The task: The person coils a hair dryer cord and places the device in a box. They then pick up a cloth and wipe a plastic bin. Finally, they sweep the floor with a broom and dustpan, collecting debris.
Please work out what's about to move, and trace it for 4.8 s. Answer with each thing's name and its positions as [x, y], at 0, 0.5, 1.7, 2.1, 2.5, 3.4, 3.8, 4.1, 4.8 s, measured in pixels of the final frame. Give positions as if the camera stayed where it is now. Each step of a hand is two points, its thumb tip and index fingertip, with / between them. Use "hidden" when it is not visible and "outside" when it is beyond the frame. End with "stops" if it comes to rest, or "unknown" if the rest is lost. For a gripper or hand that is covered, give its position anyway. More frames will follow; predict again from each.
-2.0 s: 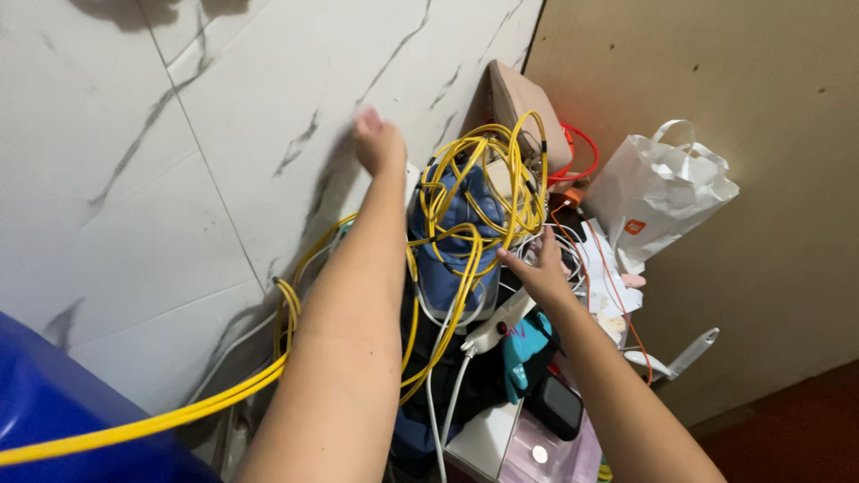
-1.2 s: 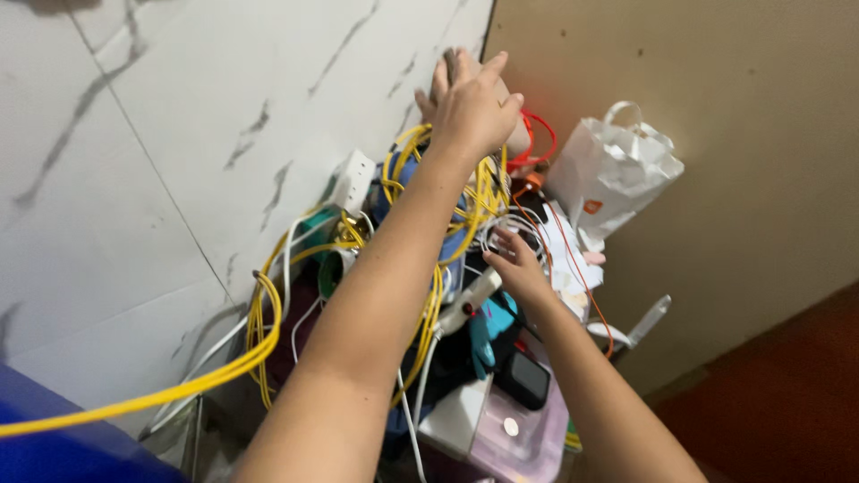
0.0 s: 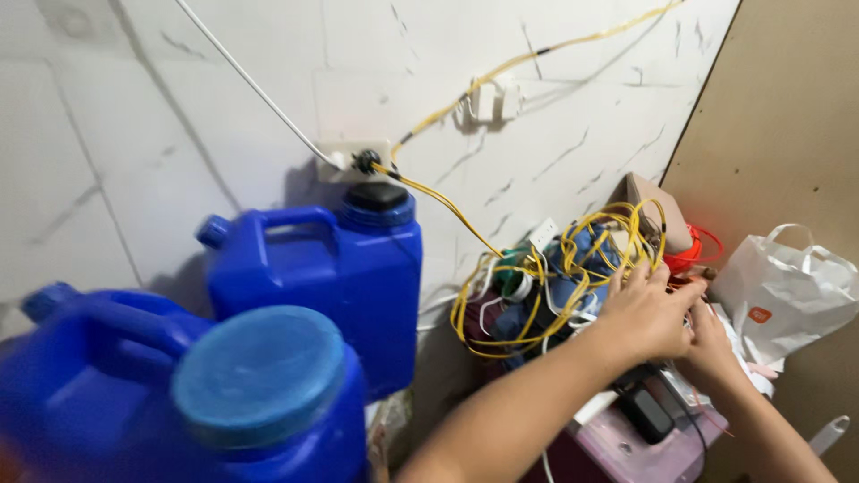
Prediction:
white broom with metal shaft: [827, 436] [827, 436] [827, 436] [827, 436] [827, 436] [793, 459] [786, 427] [821, 458] outside
left hand: [687, 336]/[703, 285] [730, 438]/[749, 384] unknown
right hand: [660, 335]/[680, 293] [724, 422]/[751, 358] unknown

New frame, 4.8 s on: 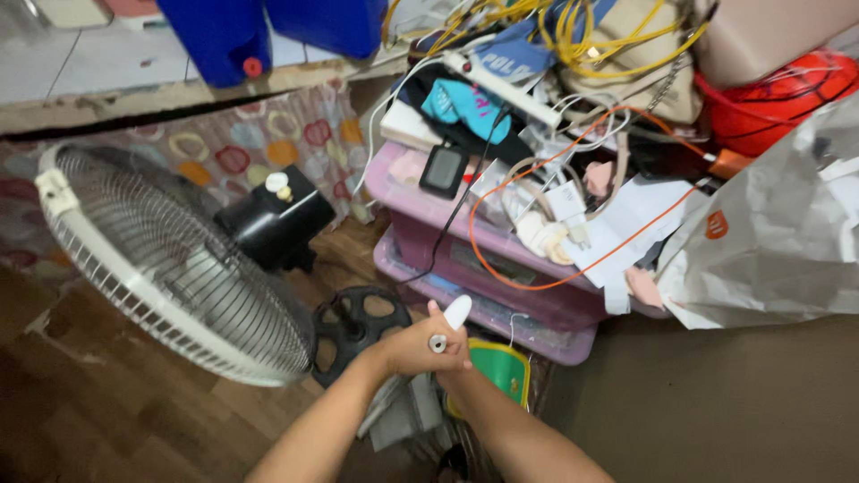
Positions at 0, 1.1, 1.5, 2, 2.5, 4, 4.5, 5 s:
white broom with metal shaft: [434, 352] outside outside outside outside outside [367, 415] [416, 417]
white long-handled dustpan: [405, 409] [291, 450] outside [296, 453] outside outside outside outside
left hand: [463, 365]/[441, 359] outside outside outside outside outside [309, 456]/[309, 456] [400, 445]/[397, 448]
right hand: [427, 310]/[428, 318] [359, 385]/[352, 402] [275, 478]/[282, 461] [314, 440]/[318, 443] outside outside outside [492, 440]/[484, 436]

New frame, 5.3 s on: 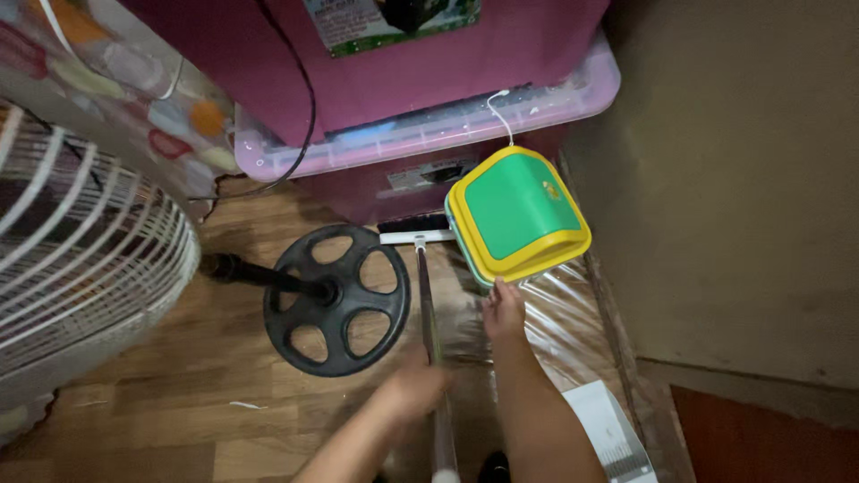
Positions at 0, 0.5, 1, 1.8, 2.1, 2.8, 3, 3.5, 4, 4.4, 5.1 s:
white broom with metal shaft: [431, 329] [356, 347] outside outside outside outside outside outside outside outside outside
green and yellow swing-lid trash bin: [517, 219] [482, 277] [272, 428] outside outside [98, 189] [122, 191] [150, 177] [137, 181] [144, 194] [177, 196]
left hand: [446, 378]/[442, 365] [344, 413]/[356, 369] outside outside outside outside outside outside outside outside outside
right hand: [499, 273]/[501, 280] [511, 323]/[513, 322] [363, 450]/[384, 433] outside outside [84, 228]/[113, 208] [86, 224]/[129, 213] [118, 193]/[158, 172] [79, 170]/[60, 114] [68, 184]/[56, 136] [104, 215]/[90, 155]

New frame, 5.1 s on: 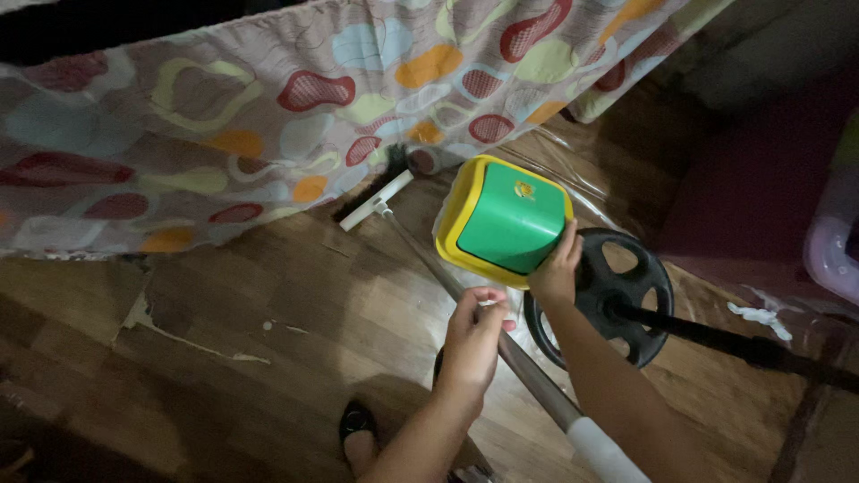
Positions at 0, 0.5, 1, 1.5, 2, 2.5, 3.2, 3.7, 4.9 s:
white broom with metal shaft: [456, 293] [460, 388] outside outside outside outside outside outside outside
crumpled white paper scrap: [761, 318] [761, 318] [761, 318] [761, 318] [761, 318] [837, 396] outside hidden hidden
left hand: [502, 306]/[503, 299] [493, 419]/[486, 378] outside outside outside outside outside outside outside
right hand: [542, 275]/[575, 226] [521, 421]/[556, 361] outside unknown

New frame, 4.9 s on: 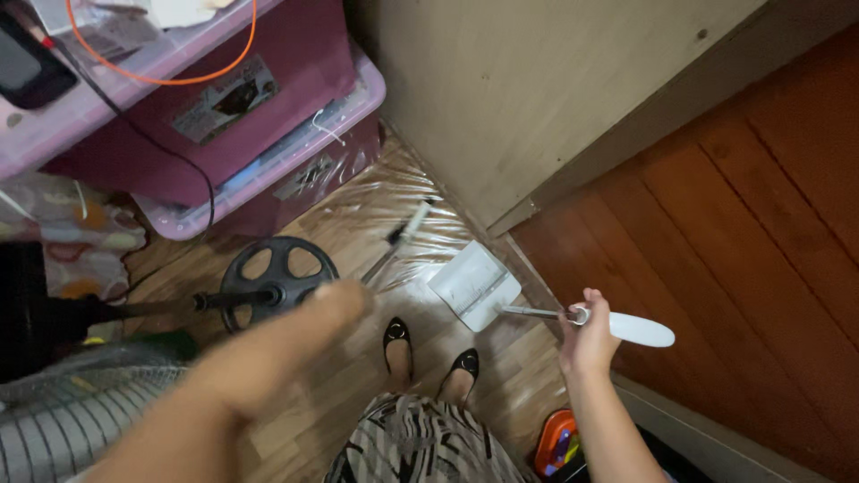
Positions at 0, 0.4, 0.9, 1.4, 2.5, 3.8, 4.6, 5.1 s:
white broom with metal shaft: [376, 271] [353, 165] [342, 136] [360, 161] [441, 267] [487, 384] [589, 451] outside
white long-handled dustpan: [476, 286] [479, 289] [470, 287] [472, 301] [486, 367] [510, 448] outside outside
left hand: [354, 310]/[353, 306] [333, 165]/[329, 158] [333, 147]/[329, 139] [342, 165]/[336, 156] [412, 267]/[408, 265] [463, 389]/[461, 381] [579, 437]/[579, 425] outside
right hand: [598, 296]/[593, 294] [610, 331]/[603, 327] [593, 368]/[583, 369] [590, 375]/[583, 367] outside outside outside outside

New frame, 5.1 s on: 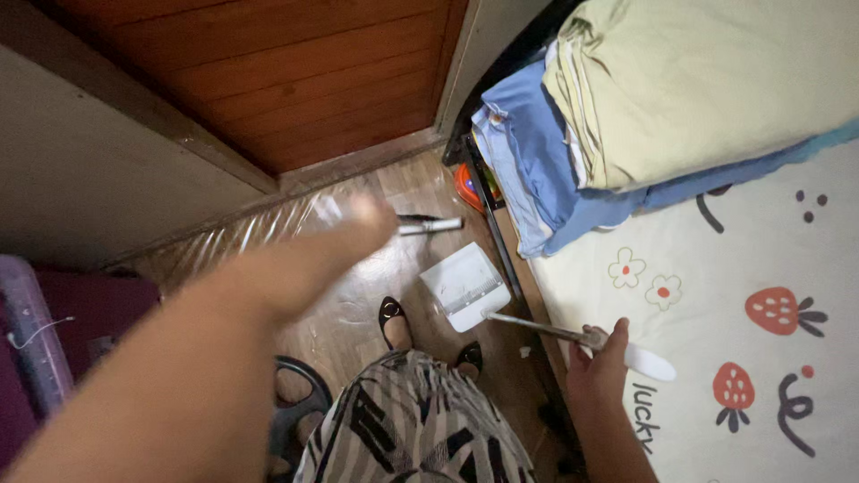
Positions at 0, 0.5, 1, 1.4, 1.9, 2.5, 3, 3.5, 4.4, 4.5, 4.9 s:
white broom with metal shaft: [392, 224] [396, 248] [417, 260] [293, 249] [279, 335] [274, 392] [245, 448] [265, 449] [205, 426] [182, 420] [252, 401]
white long-handled dustpan: [467, 286] [464, 287] [479, 305] [457, 319] [437, 343] [420, 346] [371, 368] [368, 380] [376, 374] [374, 375] [385, 372]
left hand: [375, 230]/[374, 225] [376, 266]/[377, 261] [407, 289]/[408, 281] [285, 284]/[282, 282] [252, 350]/[253, 347] [249, 408]/[245, 414] [251, 472]/[244, 467] outside [193, 444]/[191, 433] [188, 432]/[186, 422] [235, 412]/[235, 399]
right hand: [629, 326]/[602, 328] [632, 330]/[607, 329] [617, 337]/[600, 330] [579, 336]/[571, 337] [519, 302]/[516, 308] [512, 318]/[509, 320] [462, 317]/[461, 321] [422, 314]/[425, 324] [444, 302]/[445, 309] [453, 305]/[453, 309] [507, 313]/[504, 332]

